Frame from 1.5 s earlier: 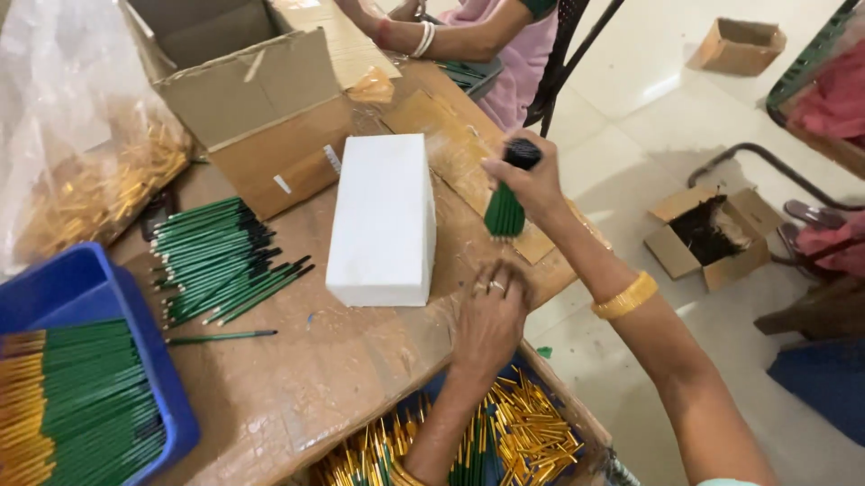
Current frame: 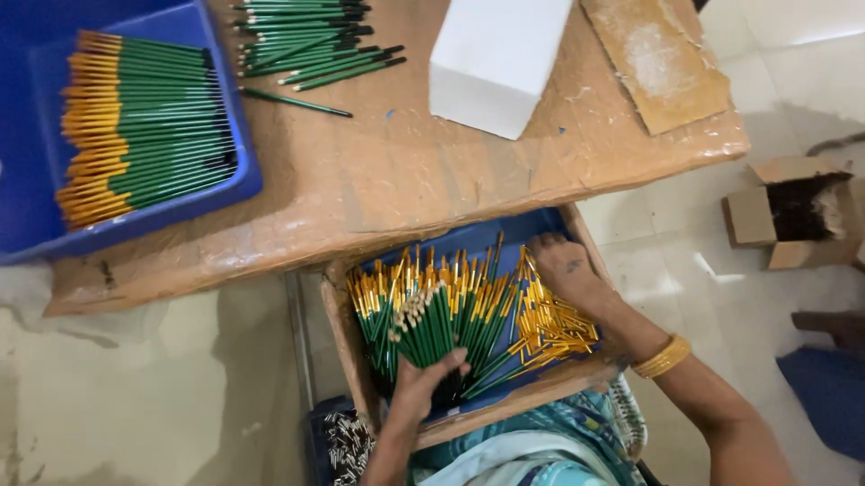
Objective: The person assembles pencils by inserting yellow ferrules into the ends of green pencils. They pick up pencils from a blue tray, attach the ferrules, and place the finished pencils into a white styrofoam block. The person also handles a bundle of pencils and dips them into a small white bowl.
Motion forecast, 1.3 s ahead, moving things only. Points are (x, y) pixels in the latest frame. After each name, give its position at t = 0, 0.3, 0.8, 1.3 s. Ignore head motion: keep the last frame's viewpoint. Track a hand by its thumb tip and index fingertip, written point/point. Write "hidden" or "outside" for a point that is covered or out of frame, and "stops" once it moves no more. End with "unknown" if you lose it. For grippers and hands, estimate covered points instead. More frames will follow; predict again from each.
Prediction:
bundle of green pencils: (430, 337) (423, 335) (432, 347) (446, 354)
left hand: (463, 355)/(454, 338) (456, 348)/(446, 333) (460, 361)/(459, 344) (474, 371)/(472, 354)
right hand: (546, 262)/(541, 248) (542, 258)/(542, 251) (516, 268)/(510, 273) (525, 277)/(522, 283)

